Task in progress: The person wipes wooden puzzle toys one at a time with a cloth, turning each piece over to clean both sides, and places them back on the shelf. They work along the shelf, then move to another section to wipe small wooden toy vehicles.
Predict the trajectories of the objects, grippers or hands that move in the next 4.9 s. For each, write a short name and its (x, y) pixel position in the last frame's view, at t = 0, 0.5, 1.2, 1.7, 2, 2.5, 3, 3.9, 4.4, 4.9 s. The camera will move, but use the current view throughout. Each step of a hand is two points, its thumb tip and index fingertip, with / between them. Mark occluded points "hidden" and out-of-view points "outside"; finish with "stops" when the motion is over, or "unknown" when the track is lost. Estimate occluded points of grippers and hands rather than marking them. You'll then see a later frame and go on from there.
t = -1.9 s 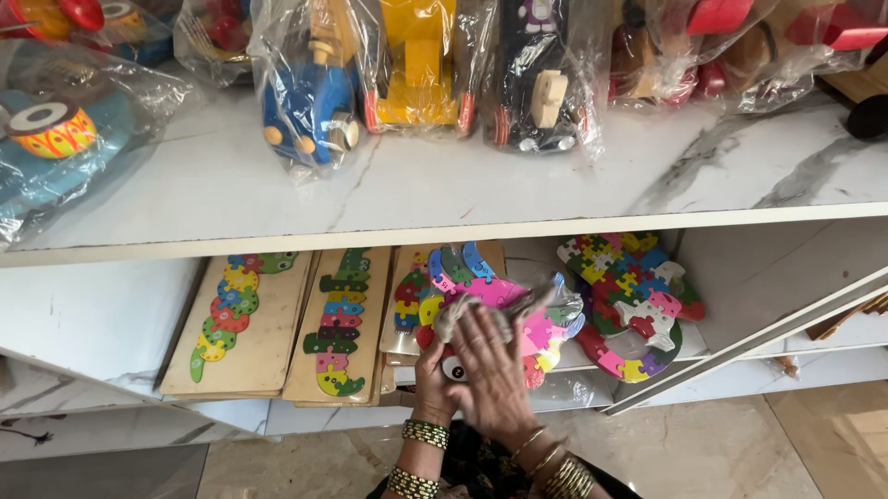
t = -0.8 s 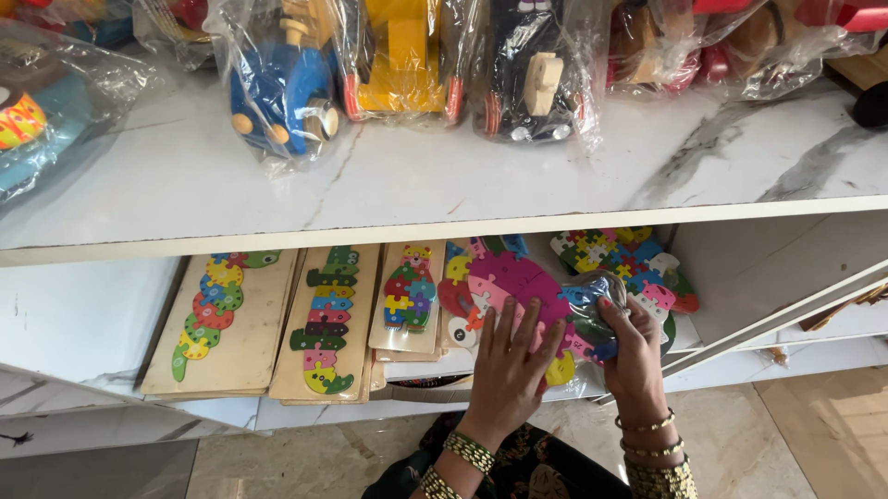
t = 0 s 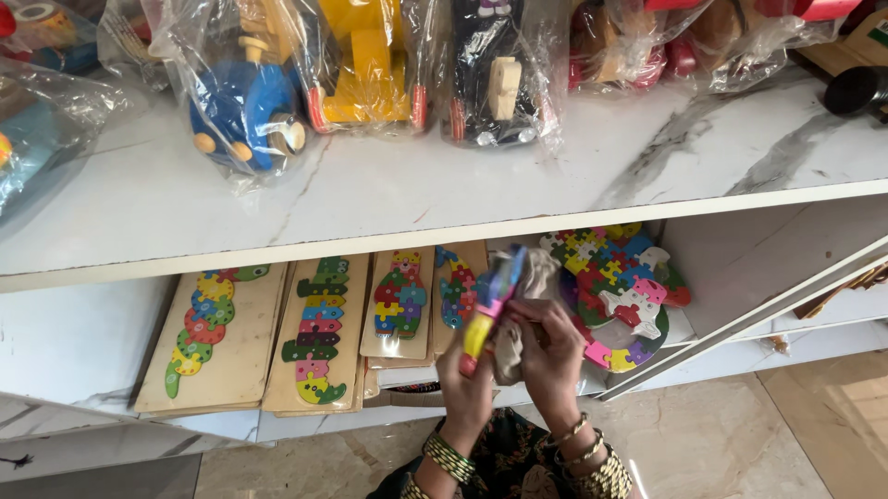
pink crab jigsaw puzzle: (493, 308) (481, 303) (500, 316) (500, 315) (478, 308) (476, 315) (471, 322) (457, 312) (458, 307) (438, 298)
gray wiping cloth: (527, 305) (495, 314) (454, 319) (456, 304) (447, 313) (408, 317) (506, 271) (518, 278) (439, 335) (463, 313)
left hand: (491, 343)/(482, 311) (444, 328)/(461, 323) (436, 334)/(451, 317) (432, 325)/(445, 328) (407, 325)/(426, 313) (416, 325)/(436, 316) (441, 329)/(444, 315) (408, 325)/(427, 315) (396, 322)/(417, 322) (366, 321)/(389, 299)
right hand: (517, 320)/(515, 302) (503, 308)/(510, 282) (457, 327)/(450, 279) (447, 327)/(450, 291) (476, 345)/(469, 325) (425, 363)/(429, 306) (491, 307)/(501, 276) (499, 316)/(518, 272) (432, 394)/(444, 330) (491, 332)/(468, 311)

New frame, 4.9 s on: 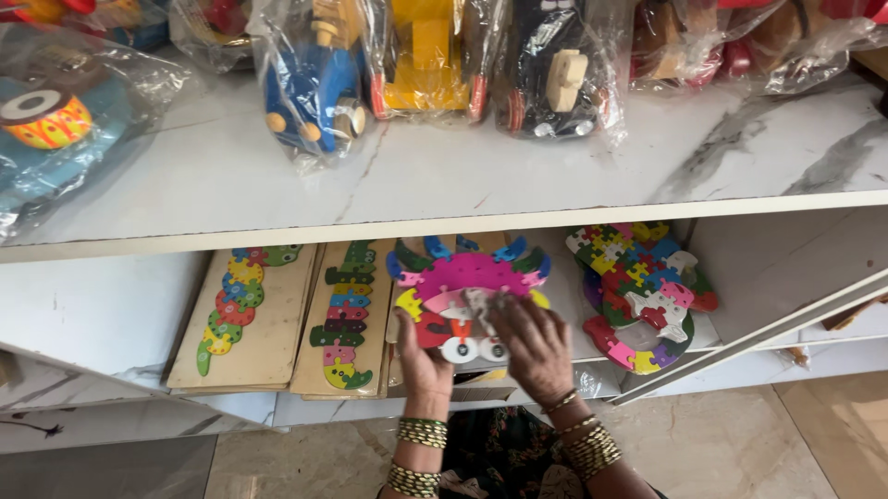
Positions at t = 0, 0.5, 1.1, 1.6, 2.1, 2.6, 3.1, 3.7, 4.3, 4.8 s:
pink crab jigsaw puzzle: (466, 294) (576, 270) (490, 282) (485, 286) (489, 279) stops
multicolored cow jigsaw puzzle: (634, 269) (634, 269) (634, 269) (634, 269) (645, 269) (629, 273) (561, 351) (557, 368) (547, 361) (570, 372)
gray wiping cloth: (488, 310) hidden hidden (593, 301) (667, 300) (670, 314) (632, 305) (568, 315) (608, 316) (579, 298)
left hand: (394, 314)/(415, 293) (415, 312)/(423, 283) (483, 315)/(457, 280) (499, 328)/(476, 298) (564, 337)/(561, 305) (532, 315)/(524, 289) (489, 328)/(516, 323) (480, 346)/(512, 332) (486, 348)/(517, 338) (493, 351)/(517, 340)
right hand: (515, 331)/(494, 308) (601, 288)/(600, 285) (533, 306)/(522, 310) (611, 290)/(611, 293) (650, 314)/(684, 301) (664, 327)/(666, 315) (637, 322)/(641, 297) (559, 334)/(567, 288) (604, 330)/(610, 299) (570, 311)/(568, 271)

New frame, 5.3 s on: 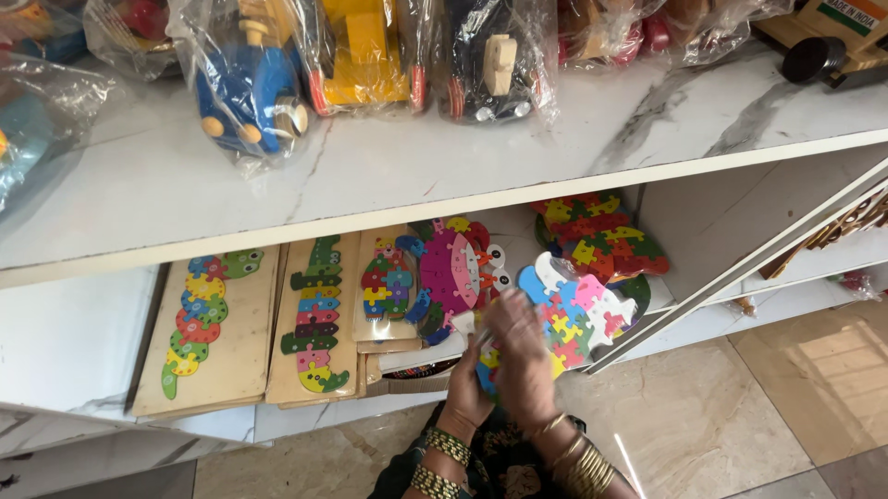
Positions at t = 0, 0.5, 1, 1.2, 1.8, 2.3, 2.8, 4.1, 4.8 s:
multicolored cow jigsaw puzzle: (554, 322) (554, 326) (554, 338) (530, 343) (535, 323) (517, 325) (525, 329) (539, 323) (584, 322)
gray wiping cloth: (497, 313) (472, 341) (486, 349) (569, 293) (522, 324) (576, 308) (591, 284) (602, 329) (644, 311)
left hand: (470, 340)/(496, 325) (495, 352)/(502, 327) (501, 363)/(497, 331) (492, 357)/(496, 329) (471, 346)/(478, 326) (455, 341)/(477, 321) (474, 351)/(488, 334) (466, 342)/(489, 329) (553, 392)/(571, 350)
right hand: (507, 342)/(490, 310) (495, 344)/(480, 330) (504, 358)/(485, 342) (581, 311)/(571, 289) (531, 337)/(526, 324) (587, 318)/(572, 302) (595, 290)/(581, 268) (597, 338)/(610, 315) (620, 305)/(621, 292)

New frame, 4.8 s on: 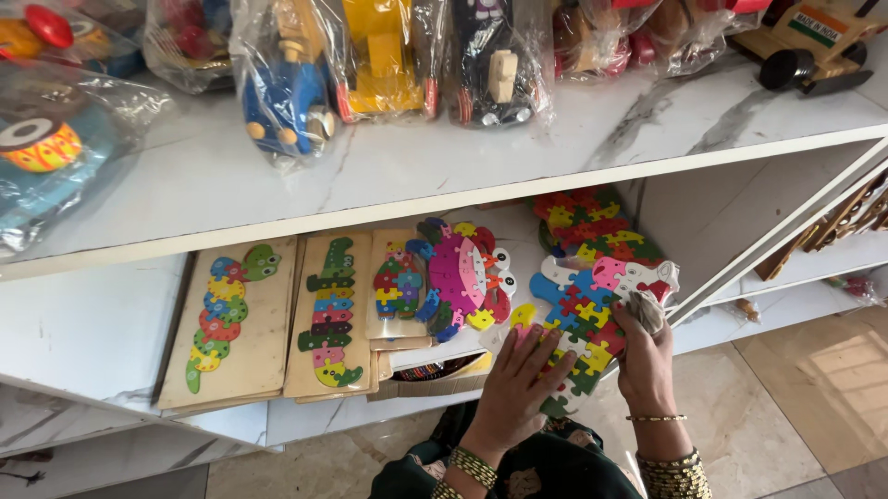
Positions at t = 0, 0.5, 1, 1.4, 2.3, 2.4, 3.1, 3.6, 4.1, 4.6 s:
multicolored cow jigsaw puzzle: (586, 323) (569, 346) (546, 350) (519, 334) (511, 335) (509, 331) (508, 326) (508, 330) (500, 324) (509, 320)
gray wiping cloth: (644, 312) (528, 353) (541, 302) (527, 326) (563, 279) (511, 308) (504, 311) (570, 291) (566, 322) (520, 369)
left hand: (557, 391)/(573, 348) (531, 370)/(532, 349) (510, 365)/(514, 352) (465, 352)/(470, 331) (440, 348)/(464, 329) (435, 350)/(459, 332) (439, 346)/(463, 329) (440, 344)/(464, 327) (428, 344)/(455, 323) (432, 343)/(459, 323)
right hand: (620, 306)/(622, 294) (520, 351)/(517, 315) (525, 329)/(513, 309) (536, 339)/(526, 320) (572, 302)/(567, 262) (519, 328)/(499, 310) (513, 332)/(489, 306) (572, 295)/(570, 271) (576, 333)/(560, 304) (535, 385)/(512, 374)

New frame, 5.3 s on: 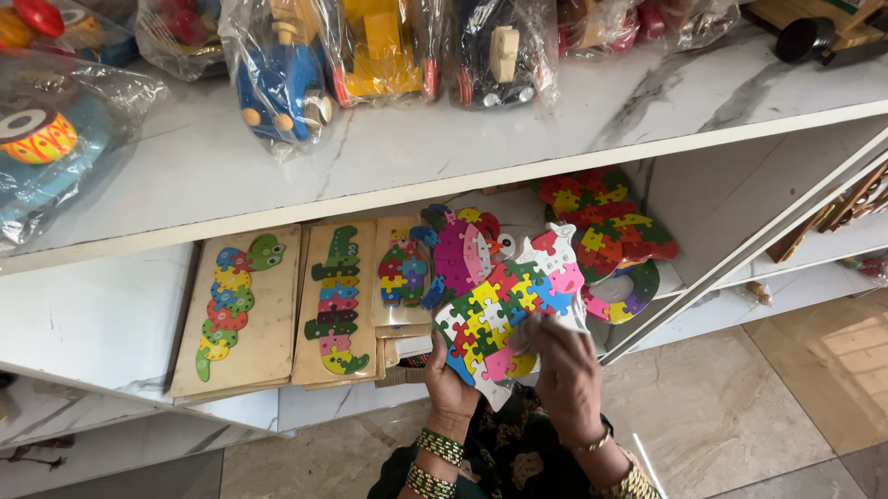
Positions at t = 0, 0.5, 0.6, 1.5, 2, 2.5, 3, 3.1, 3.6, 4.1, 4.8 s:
multicolored cow jigsaw puzzle: (509, 310) (515, 309) (521, 319) (520, 321) (509, 297) (442, 263) stops
red and green butterfly jigsaw puzzle: (605, 219) (605, 219) (605, 219) (605, 219) (605, 219) (605, 219) (605, 219) (605, 219) (600, 221) (595, 225) (587, 288)
gray wiping cloth: (538, 334) (503, 381) (533, 331) (585, 349) (561, 354) (562, 331) (556, 335) (560, 333) (585, 329) (581, 329) (619, 337)
left hand: (433, 332)/(460, 311) (439, 334)/(467, 313) (445, 336)/(472, 317) (437, 336)/(465, 320) (430, 336)/(454, 313) (382, 287)/(397, 265) (381, 298)/(356, 294) (396, 294)/(360, 289) (585, 249)/(560, 245) (549, 238)/(549, 241) (489, 269)/(492, 271)
right hand: (545, 348)/(530, 325) (519, 396)/(497, 377) (542, 343)/(526, 339) (598, 278)/(586, 286) (571, 329)/(549, 348) (606, 304)/(576, 317) (595, 313)/(572, 320) (600, 308)/(575, 324) (629, 314)/(600, 327) (630, 314)/(602, 324) (628, 301)/(625, 305)

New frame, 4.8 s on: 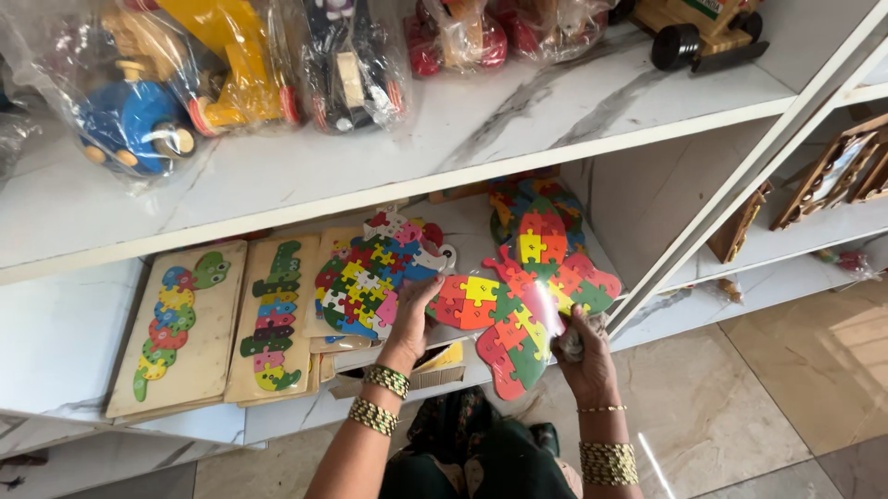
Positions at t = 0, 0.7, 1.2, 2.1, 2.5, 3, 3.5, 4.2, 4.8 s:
red and green butterfly jigsaw puzzle: (524, 295) (467, 307) (487, 323) (486, 373) (482, 369) (484, 362) (497, 339) (474, 373) (468, 361)
gray wiping cloth: (572, 342) (610, 339) (551, 293) (501, 312) (498, 303) (522, 304) (464, 362) (533, 274) (518, 280)
left hand: (437, 279)/(443, 280) (406, 317)/(438, 303) (424, 321)/(456, 307) (451, 353)/(478, 319) (462, 361)/(465, 330) (472, 383)/(480, 344) (480, 385)/(486, 350) (455, 374)/(458, 335) (456, 396)/(464, 352)
right hand: (579, 306)/(577, 310) (566, 317)/(593, 319) (509, 347)/(544, 288) (506, 328)/(491, 310) (503, 316)/(485, 307) (529, 310)/(518, 292) (435, 413)/(403, 387) (513, 355)/(511, 329) (533, 290)/(525, 287)

